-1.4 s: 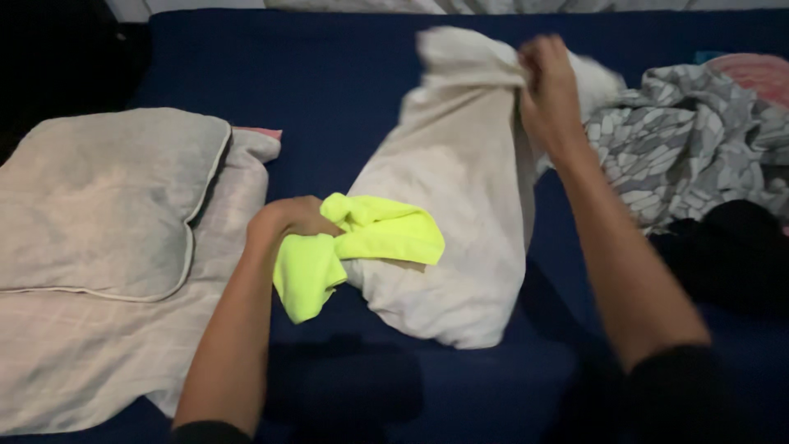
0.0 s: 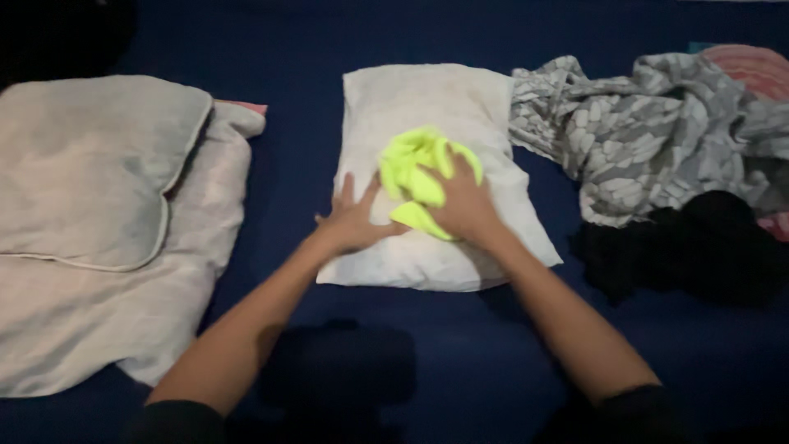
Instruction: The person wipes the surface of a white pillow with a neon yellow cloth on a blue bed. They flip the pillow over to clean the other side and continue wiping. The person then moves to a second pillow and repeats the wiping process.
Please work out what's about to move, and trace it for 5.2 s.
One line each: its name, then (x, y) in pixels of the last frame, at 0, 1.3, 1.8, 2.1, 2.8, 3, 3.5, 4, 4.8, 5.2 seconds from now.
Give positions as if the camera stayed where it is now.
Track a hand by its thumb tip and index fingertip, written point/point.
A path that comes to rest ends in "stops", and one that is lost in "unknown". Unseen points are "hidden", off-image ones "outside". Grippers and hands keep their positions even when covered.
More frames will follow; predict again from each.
neon yellow cloth: (425, 176) (492, 145) (473, 148) (498, 152) (468, 111) (385, 91) (396, 38) (343, 73) (362, 106) (360, 95)
left hand: (401, 234)/(375, 175) (432, 243)/(437, 225) (375, 197)/(351, 168) (375, 193)/(337, 175) (331, 190)/(297, 189) (297, 200)/(283, 199) (279, 193)/(266, 166) (282, 202)/(272, 164) (284, 200)/(267, 147) (286, 197)/(261, 139)
right hand: (419, 193)/(429, 144) (498, 165)/(511, 143) (470, 175)/(482, 152) (492, 175)/(509, 143) (460, 126)/(477, 74) (384, 109)/(388, 69) (373, 82)/(390, 46) (342, 87)/(371, 65) (349, 134)/(344, 110) (345, 116)/(346, 86)

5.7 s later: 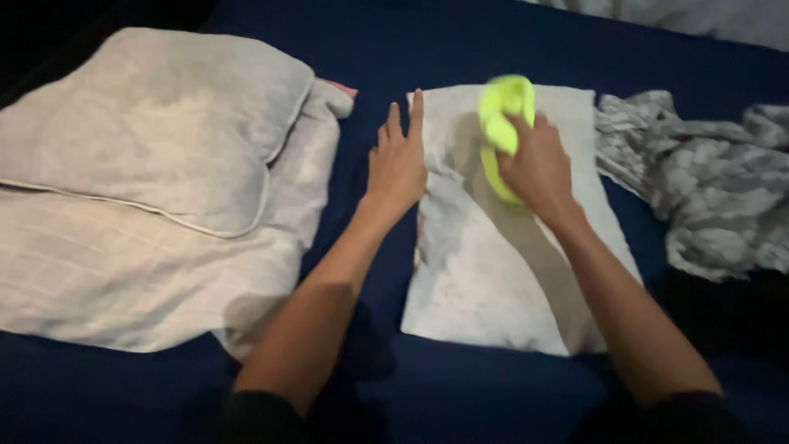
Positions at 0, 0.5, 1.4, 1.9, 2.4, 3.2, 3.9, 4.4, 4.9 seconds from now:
neon yellow cloth: (507, 127) (564, 131) (524, 190) (381, 191) (483, 171) (321, 222) (504, 193) (578, 165) (660, 205)
left hand: (409, 165)/(412, 100) (478, 140)/(474, 119) (551, 238)/(543, 173) (415, 167)/(411, 147) (476, 185)/(488, 173) (376, 229)/(366, 206) (512, 242)/(521, 215) (496, 140)/(509, 142) (480, 249)/(462, 176)
right hand: (496, 150)/(501, 119) (564, 160)/(576, 127) (548, 217)/(555, 185) (556, 207)/(566, 194) (569, 201)/(585, 188) (500, 298)/(483, 223) (553, 192)/(558, 160) (548, 195)/(569, 139) (644, 197)/(680, 185)

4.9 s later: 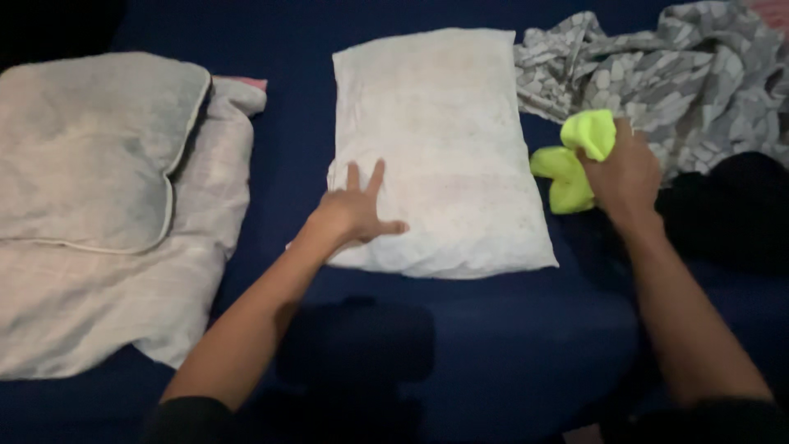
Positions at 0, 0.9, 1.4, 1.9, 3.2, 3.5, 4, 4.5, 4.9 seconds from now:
white pillow: (429, 155) (429, 155) (429, 155) (429, 155) (429, 155) (429, 155) (429, 155) (464, 144) (574, 87)
neon yellow cloth: (576, 158) (469, 168) (538, 95) (582, 123) (577, 151) (482, 120) (625, 168) (597, 160) (597, 160)
left hand: (406, 233)/(380, 161) (442, 275)/(489, 229) (439, 270)/(487, 233) (422, 262)/(466, 206) (384, 206)/(335, 156) (398, 175)/(361, 125) (401, 172)/(373, 138) (387, 173)/(360, 149) (430, 195)/(426, 164)
right hand: (559, 153)/(593, 134) (494, 188)/(509, 149) (509, 122)/(538, 89) (561, 137)/(610, 101) (540, 161)/(577, 118) (449, 155)/(484, 112) (549, 133)/(595, 109) (498, 140)/(517, 149) (514, 92)/(490, 64)

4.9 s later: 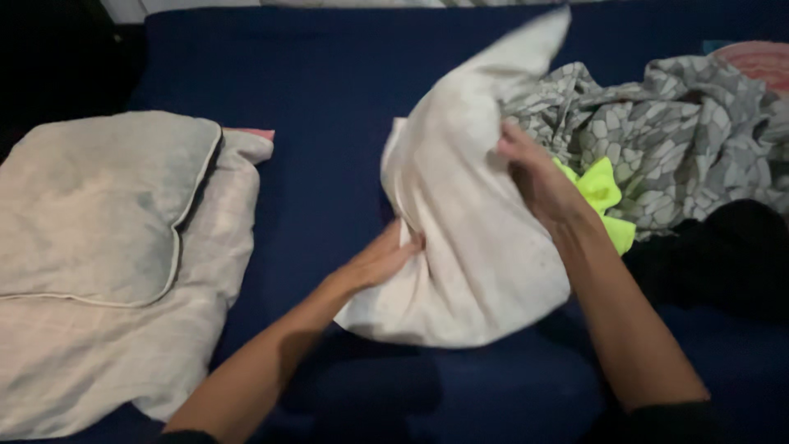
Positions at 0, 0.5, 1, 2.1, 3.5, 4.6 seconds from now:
white pillow: (466, 210) (347, 229) (346, 215) (391, 236) (401, 222) (400, 220)
left hand: (422, 236)/(418, 205) (232, 157)/(257, 155) (266, 194)/(268, 191) (310, 239)/(294, 253) (381, 233)/(377, 227) (362, 217)/(364, 219)
right hand: (491, 144)/(471, 117) (263, 65)/(248, 73) (419, 201)/(408, 215) (483, 220)/(493, 239) (474, 233)/(472, 216) (452, 223)/(447, 222)

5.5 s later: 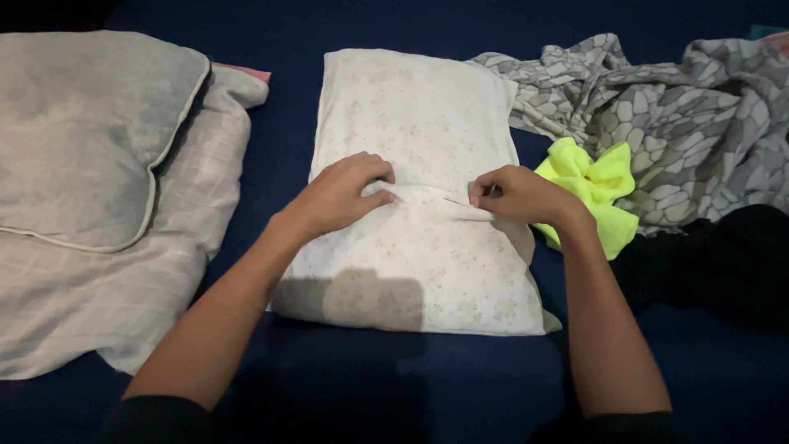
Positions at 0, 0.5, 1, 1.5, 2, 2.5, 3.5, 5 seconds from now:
neon yellow cloth: (588, 194) (588, 194) (585, 200) (480, 220) (540, 263) (560, 292) (470, 198) (355, 242)
left hand: (394, 198)/(390, 185) (394, 178)/(380, 166) (414, 193)/(413, 187) (448, 255)/(465, 220) (434, 222)/(434, 190) (298, 149)/(296, 148) (347, 230)/(372, 206) (366, 263)/(340, 191)
right hand: (478, 203)/(476, 206) (482, 186)/(492, 194) (542, 230)/(555, 178) (449, 260)/(473, 208) (518, 267)/(568, 210) (532, 276)/(558, 233) (453, 177)/(464, 144) (439, 162)/(403, 182)

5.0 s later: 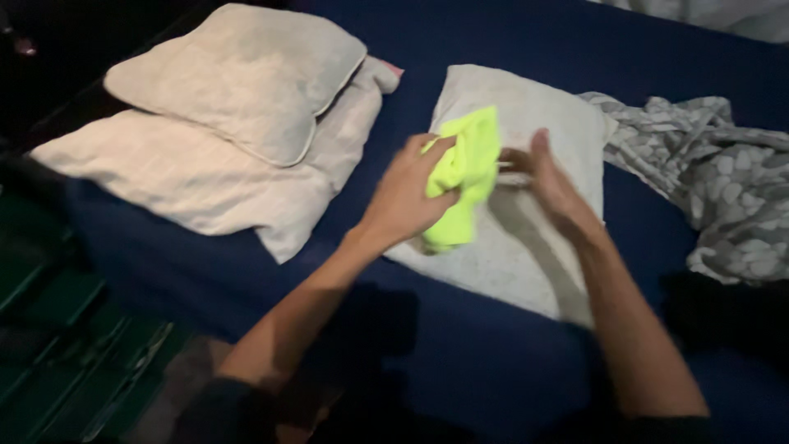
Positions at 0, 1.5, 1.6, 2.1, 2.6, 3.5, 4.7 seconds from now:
neon yellow cloth: (464, 175) (383, 173) (424, 176) (450, 170) (502, 178) (512, 154) (544, 141)
left hand: (459, 204)/(454, 145) (408, 161)/(394, 149) (450, 164)/(437, 140) (472, 164)/(463, 140) (530, 172)/(518, 147) (540, 147)/(530, 123) (512, 94)/(515, 94)
right hand: (536, 141)/(496, 160) (520, 192)/(522, 165) (517, 194)/(519, 168) (518, 194)/(519, 167) (510, 202)/(514, 174) (515, 191)/(520, 170) (520, 147)/(572, 100)

